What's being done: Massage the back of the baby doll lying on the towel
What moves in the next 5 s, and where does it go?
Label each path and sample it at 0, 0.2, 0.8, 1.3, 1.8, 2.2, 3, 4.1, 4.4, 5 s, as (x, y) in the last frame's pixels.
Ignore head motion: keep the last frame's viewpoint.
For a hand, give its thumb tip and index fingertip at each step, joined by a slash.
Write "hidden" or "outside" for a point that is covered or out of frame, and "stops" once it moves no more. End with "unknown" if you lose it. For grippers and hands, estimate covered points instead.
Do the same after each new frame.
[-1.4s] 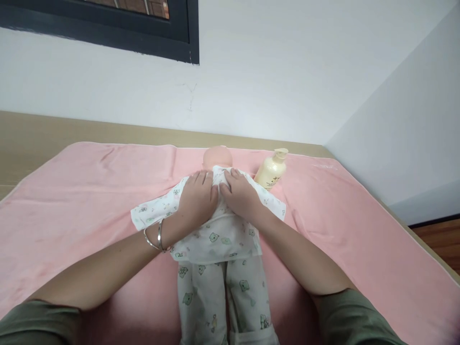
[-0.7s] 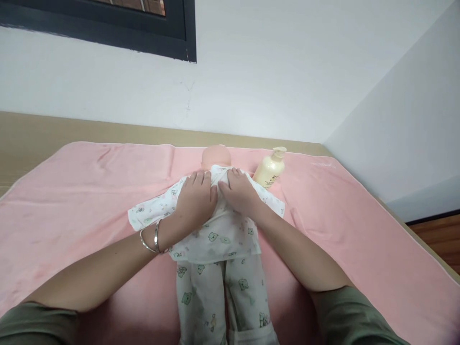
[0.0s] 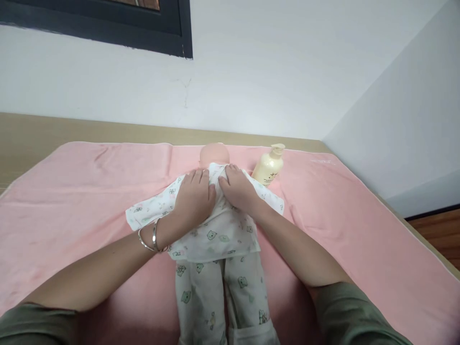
right hand: (222, 176)/(222, 172) (222, 175)/(224, 170) (221, 177)/(220, 171) (219, 180)/(223, 166) (216, 184)/(222, 166) (212, 193)/(218, 172) (217, 184)/(220, 168) (219, 180)/(222, 178) (216, 187)/(218, 176) (220, 177)/(223, 176)

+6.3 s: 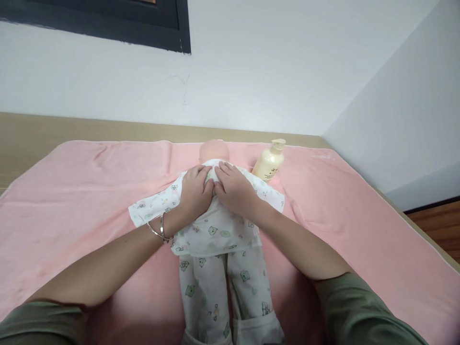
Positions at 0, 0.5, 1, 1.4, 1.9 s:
left hand: (209, 179)/(214, 169) (209, 177)/(212, 173) (235, 152)/(235, 167) (255, 125)/(262, 137) (251, 127)/(262, 137)
right hand: (218, 180)/(212, 169) (219, 189)/(216, 172) (275, 173)/(263, 161) (281, 144)/(281, 127) (268, 144)/(266, 146)

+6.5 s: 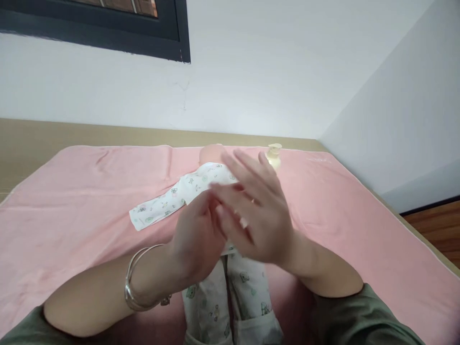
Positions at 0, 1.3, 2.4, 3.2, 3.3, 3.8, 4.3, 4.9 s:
right hand: (222, 208)/(205, 189) (215, 184)/(210, 168) (218, 180)/(216, 165) (221, 179)/(227, 166) (220, 185)/(226, 170) (223, 177)/(224, 171) (223, 172)/(223, 174) (223, 177)/(221, 176)

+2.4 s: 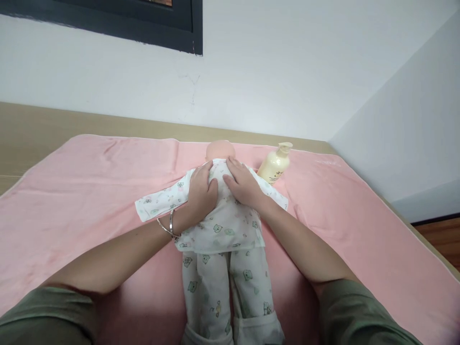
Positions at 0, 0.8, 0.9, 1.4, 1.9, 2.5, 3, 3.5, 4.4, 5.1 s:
left hand: (213, 179)/(214, 162) (221, 184)/(222, 170) (218, 179)/(220, 173) (222, 184)/(222, 177) (223, 185)/(222, 174) (221, 184)/(221, 179) (215, 174)/(217, 177) (221, 182)/(222, 177) (217, 179)/(218, 184) (214, 172)/(214, 181)
right hand: (224, 176)/(222, 161) (227, 175)/(234, 163) (226, 181)/(232, 167) (229, 173)/(231, 168) (230, 168)/(229, 170) (229, 174)/(227, 172) (226, 181)/(224, 175) (228, 176)/(227, 171) (227, 180)/(224, 176) (223, 183)/(224, 171)

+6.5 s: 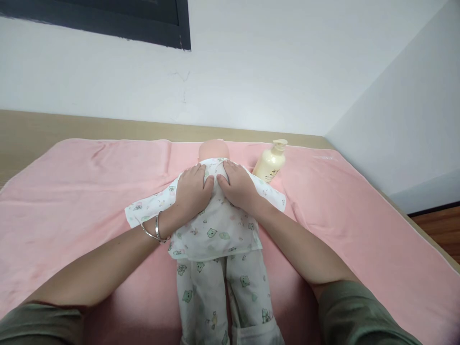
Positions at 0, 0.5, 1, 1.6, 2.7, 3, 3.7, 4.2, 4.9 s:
left hand: (209, 175)/(209, 178) (210, 181)/(214, 181) (212, 180)/(211, 187) (209, 176)/(209, 184) (211, 176)/(212, 176) (207, 172)/(209, 171) (213, 180)/(214, 172) (208, 175)/(210, 172) (207, 173)/(208, 177)
right hand: (220, 173)/(219, 168) (222, 176)/(221, 169) (221, 176)/(222, 181) (219, 178)/(219, 176) (218, 175)/(220, 170) (215, 182)/(213, 170) (218, 176)/(221, 163) (216, 181)/(218, 168) (215, 184)/(215, 171)

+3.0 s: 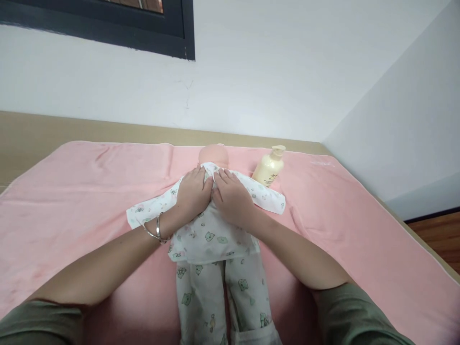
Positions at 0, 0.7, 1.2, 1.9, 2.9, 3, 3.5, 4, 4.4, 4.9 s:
left hand: (208, 175)/(209, 174) (213, 183)/(214, 175) (208, 178)/(211, 175) (207, 176)/(208, 180) (210, 182)/(211, 182) (212, 184)/(212, 178) (209, 177)/(209, 183) (211, 179)/(211, 173) stops
right hand: (215, 185)/(213, 173) (218, 180)/(221, 167) (216, 184)/(218, 171) (215, 186)/(215, 174) (218, 183)/(214, 175) (219, 179)/(217, 174) (215, 185)/(215, 179) (220, 178)/(220, 170) (220, 178)/(220, 171) (220, 179)/(218, 174)

